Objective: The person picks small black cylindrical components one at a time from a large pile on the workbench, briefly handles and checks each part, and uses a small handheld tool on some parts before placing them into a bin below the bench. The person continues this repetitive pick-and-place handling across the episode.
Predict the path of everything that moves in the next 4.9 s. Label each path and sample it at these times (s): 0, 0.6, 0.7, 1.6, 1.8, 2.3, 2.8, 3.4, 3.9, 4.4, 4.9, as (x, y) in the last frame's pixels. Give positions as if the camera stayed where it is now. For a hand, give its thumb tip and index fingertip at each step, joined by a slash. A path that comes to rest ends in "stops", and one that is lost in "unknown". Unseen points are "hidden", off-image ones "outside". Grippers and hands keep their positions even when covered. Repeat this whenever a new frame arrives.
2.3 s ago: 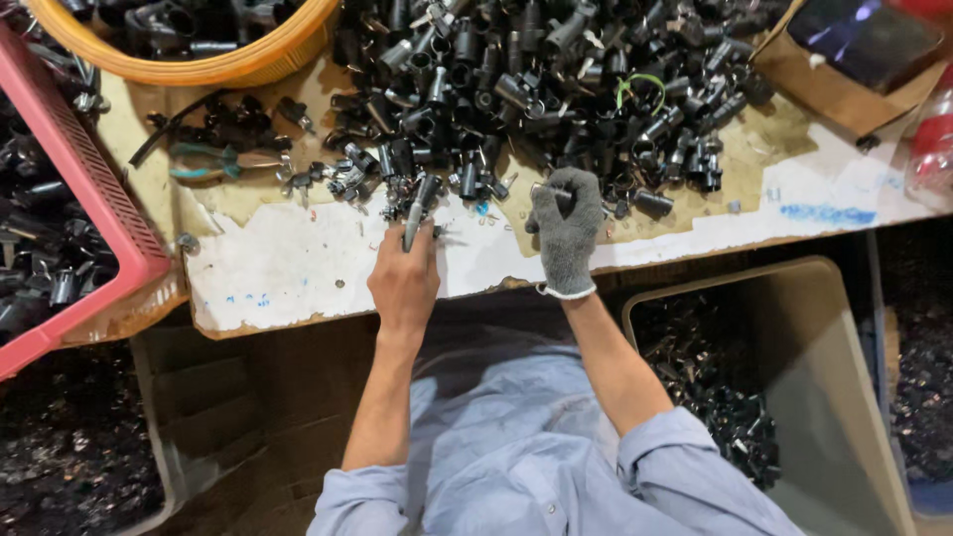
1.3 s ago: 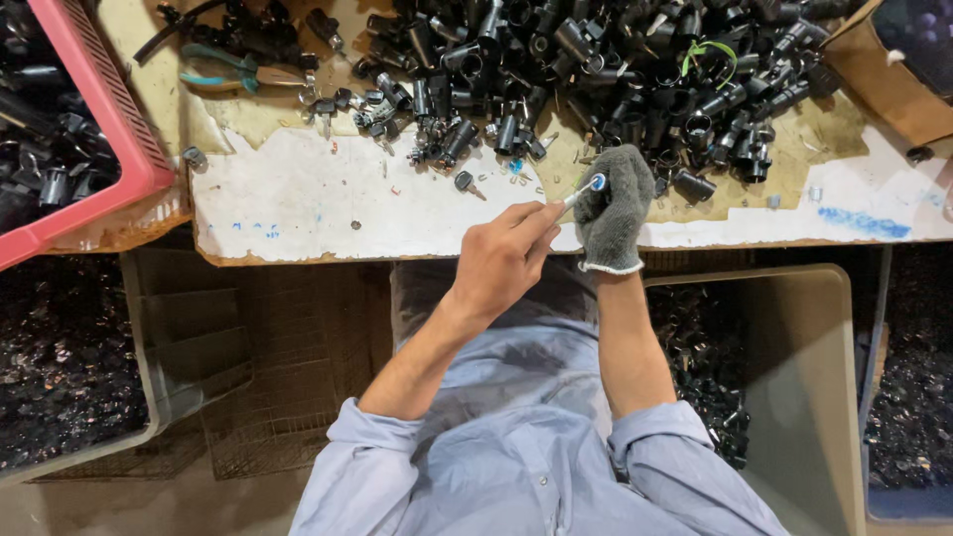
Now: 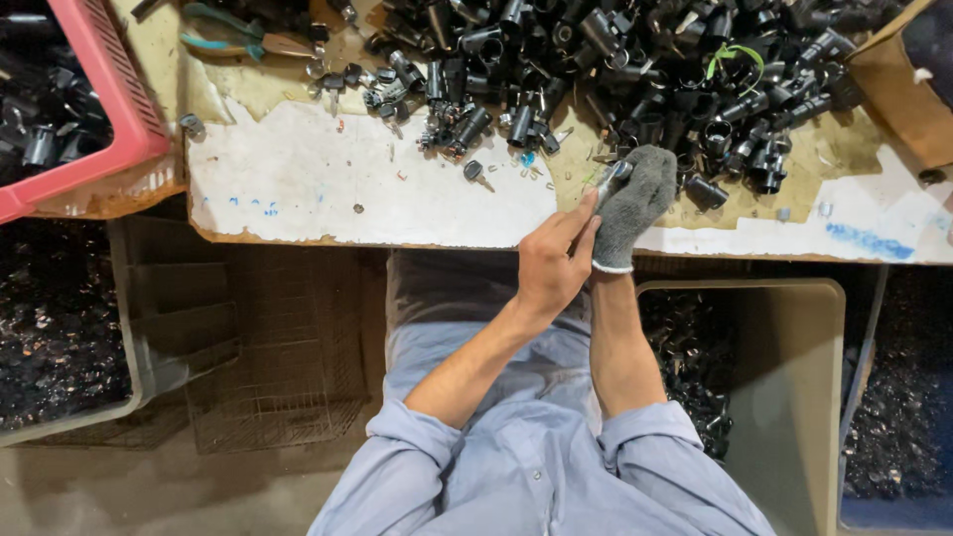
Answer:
metal pick tool: (600, 195) (606, 196) (606, 198) (551, 202) (555, 203) (559, 206) (575, 201) (550, 216) (549, 226) (563, 226) (592, 212)
black cylindrical lock component: (621, 173) (627, 171) (630, 175) (584, 191) (597, 192) (601, 189) (604, 195) (609, 187) (608, 194) (625, 192) (631, 173)
left hand: (595, 221)/(596, 186) (604, 219)/(604, 188) (600, 217)/(601, 186) (560, 208)/(570, 183) (561, 209)/(570, 183) (559, 220)/(568, 192) (563, 224)/(576, 199) (550, 230)/(564, 199) (556, 231)/(565, 199) (575, 228)/(581, 198) (599, 214)/(604, 184)
right hand: (634, 158)/(616, 168) (637, 147)/(619, 157) (650, 149)/(627, 158) (604, 165)/(577, 167) (630, 162)/(581, 156) (649, 155)/(591, 165) (651, 152)/(603, 173) (579, 175)/(587, 177) (585, 180)/(596, 169) (608, 170)/(604, 176) (665, 142)/(638, 153)

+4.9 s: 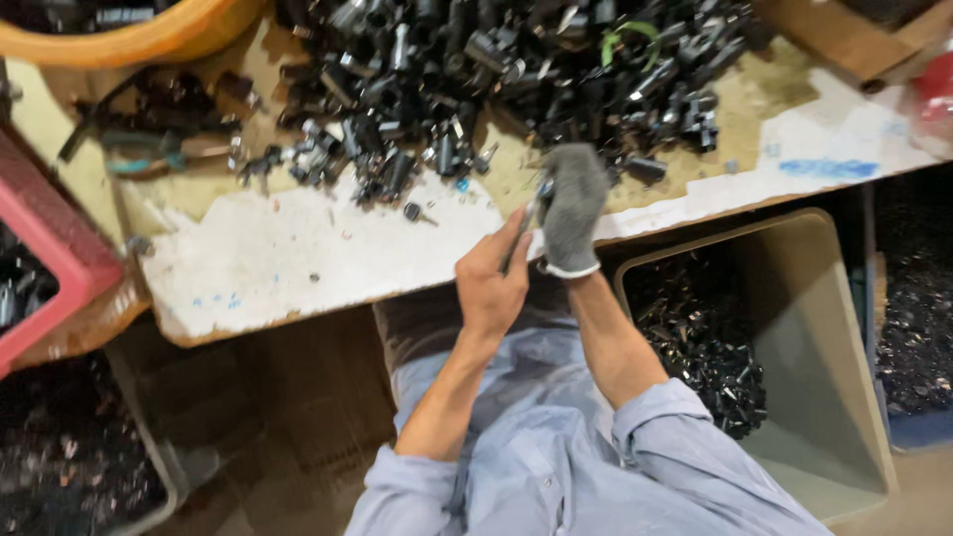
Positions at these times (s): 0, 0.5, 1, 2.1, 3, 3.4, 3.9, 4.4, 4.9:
metal pick tool: (520, 235) (529, 203) (532, 208) (482, 233) (436, 243) (434, 227) (409, 232) (414, 223) (445, 237)
black cylindrical lock component: (546, 188) (548, 170) (549, 175) (529, 211) (863, 20) (689, 118) (512, 218) (525, 191) (525, 203)
left hand: (527, 235)/(523, 205) (531, 220)/(522, 190) (535, 225)/(525, 195) (495, 235)/(496, 205) (438, 252)/(428, 228) (439, 236)/(426, 212) (412, 246)/(401, 219) (419, 236)/(407, 211) (448, 244)/(438, 219)
right hand: (567, 150)/(549, 166) (576, 129)/(557, 143) (568, 135)/(566, 131) (500, 203)/(497, 199) outside (676, 107)/(700, 69) (497, 237)/(493, 186) (508, 207)/(506, 164) (498, 213)/(507, 184)

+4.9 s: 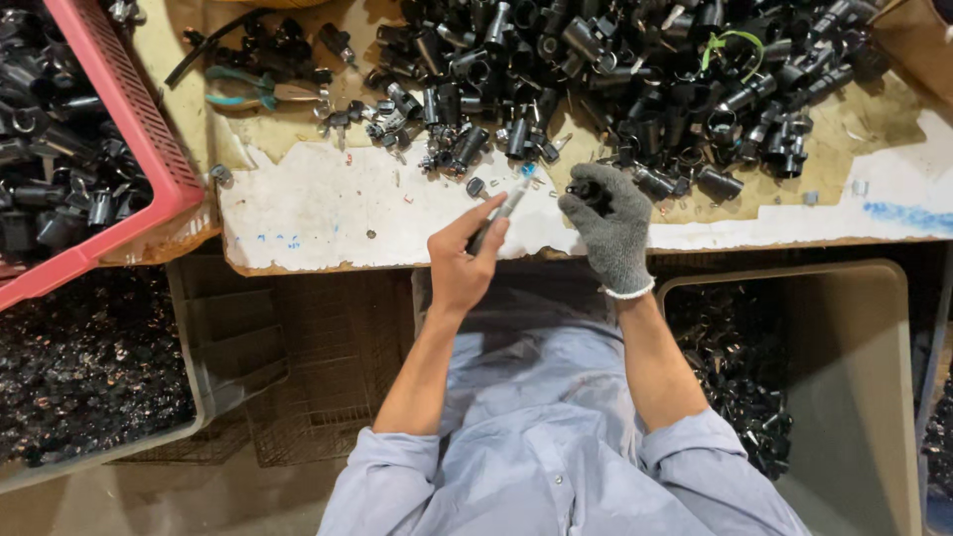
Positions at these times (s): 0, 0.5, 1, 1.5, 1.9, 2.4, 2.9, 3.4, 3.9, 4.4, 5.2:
metal pick tool: (503, 213) (496, 220) (491, 233) (579, 220) (582, 216) (593, 214) (592, 219) (600, 218) (598, 209) (597, 217) (595, 229)
black cylindrical lock component: (590, 194) (606, 194) (600, 202) (596, 211) (604, 209) (610, 205) (609, 198) (619, 192) (616, 189) (612, 197) (603, 213)
left hand: (505, 220)/(500, 194) (499, 229)/(491, 204) (500, 237)/(490, 206) (566, 255)/(576, 225) (568, 249)/(582, 209) (577, 252)/(584, 211) (590, 245)/(588, 208) (601, 246)/(599, 205) (602, 238)/(599, 199) (602, 212)/(600, 205) (600, 247)/(603, 207)
right hand: (560, 200)/(575, 172) (598, 205)/(595, 166) (597, 218)/(577, 186) (616, 200)/(596, 166) (618, 193)/(597, 172) (655, 186)/(599, 180) (665, 215)/(598, 170) (585, 206)/(586, 184) (615, 182)/(600, 165) (619, 190)/(608, 159) (657, 255)/(614, 191)

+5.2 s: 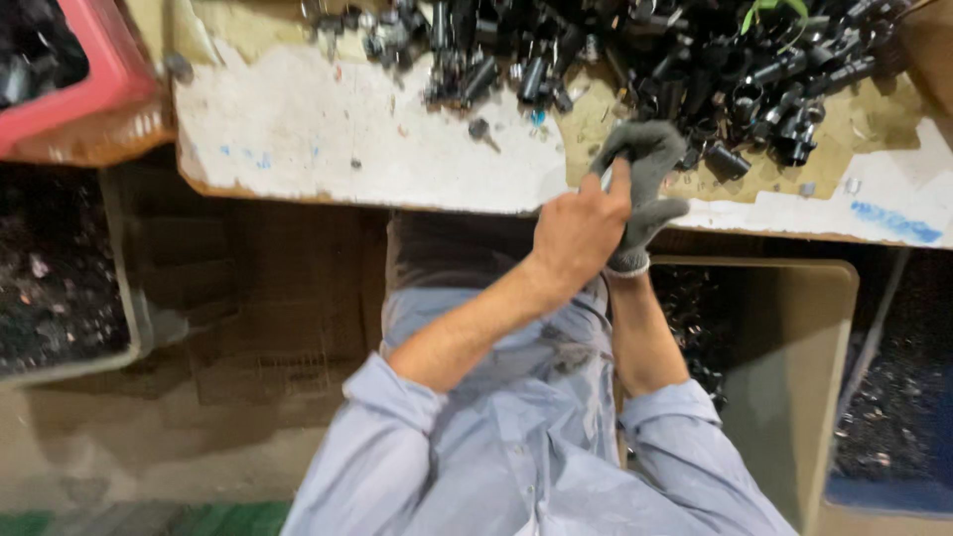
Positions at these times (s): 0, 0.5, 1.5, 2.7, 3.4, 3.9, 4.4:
metal pick tool: (605, 177) (500, 129) (451, 146) (467, 128) (427, 138) (453, 137) (464, 134)
black cylindrical lock component: (622, 156) (625, 148) hidden hidden outside hidden hidden
left hand: (607, 197)/(617, 155) (492, 156)/(504, 120) (453, 155)/(448, 124) (463, 143)/(456, 117) (436, 145)/(422, 117) (448, 149)/(443, 126) (460, 146)/(452, 121)
right hand: (676, 205)/(634, 136) (605, 131)/(617, 120) (577, 86)/(584, 78) outside outside (563, 103)/(596, 58) (574, 41)/outside

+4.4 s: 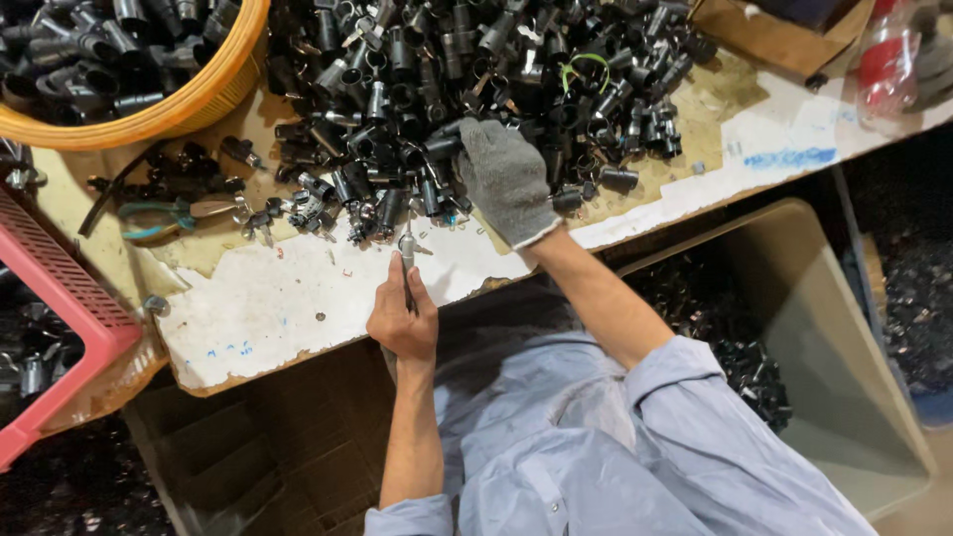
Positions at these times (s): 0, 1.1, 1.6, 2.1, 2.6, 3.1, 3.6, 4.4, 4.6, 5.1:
metal pick tool: (407, 258) (407, 250) (415, 250) (415, 250) (419, 233) (393, 240) stops
black cylindrical lock component: (445, 144) (502, 226) (514, 233) (518, 239) (527, 202) (551, 232) (536, 306) (523, 355) (515, 357) (547, 362)
left hand: (409, 267)/(394, 251) (413, 258)/(396, 243) (421, 257)/(405, 242) (422, 256)/(406, 241) (425, 247)/(412, 226) (489, 288)/(478, 268) (526, 336)/(533, 338) (532, 367)/(526, 345) (525, 368)/(524, 350) (554, 374)/(540, 380)
right hand: (459, 153)/(460, 120) (483, 222)/(496, 186) (488, 235)/(500, 217) (479, 237)/(506, 233) (498, 196)/(514, 189) (528, 223)/(526, 224) (549, 327)/(524, 315) (524, 387)/(514, 361) (521, 385)/(509, 357) (575, 311)/(579, 334)

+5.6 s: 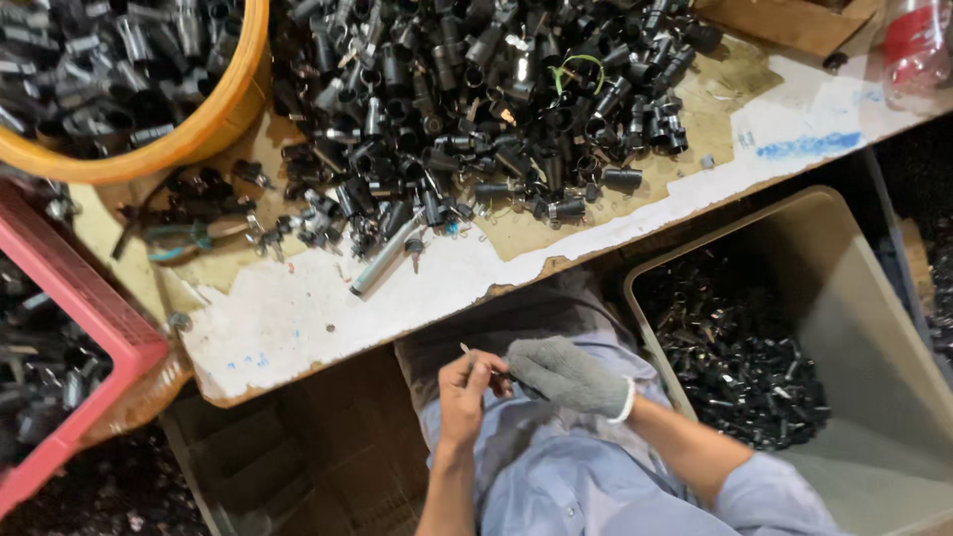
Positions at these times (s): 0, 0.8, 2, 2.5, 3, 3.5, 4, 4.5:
black cylindrical lock component: (524, 384) (539, 343) (564, 329) (554, 341) (534, 347) (517, 336) (476, 266) (498, 272)
small key with black head: (469, 360) (502, 362) (538, 350) (536, 355) hidden hidden hidden hidden
left hand: (484, 362)/(504, 370) (509, 366)/(513, 381) (540, 356)/(525, 377) (544, 351)/(536, 365) (522, 368)/(533, 375) (524, 367)/(515, 338) (408, 315)/(395, 308) (365, 243)/(338, 233)
right hand: (512, 367)/(512, 373) (516, 351)/(525, 349) (563, 276)/(565, 293) (549, 282)/(557, 304) (530, 370)/(515, 359) (516, 353)/(504, 340) (456, 259)/(467, 253) (475, 263)/(487, 262)

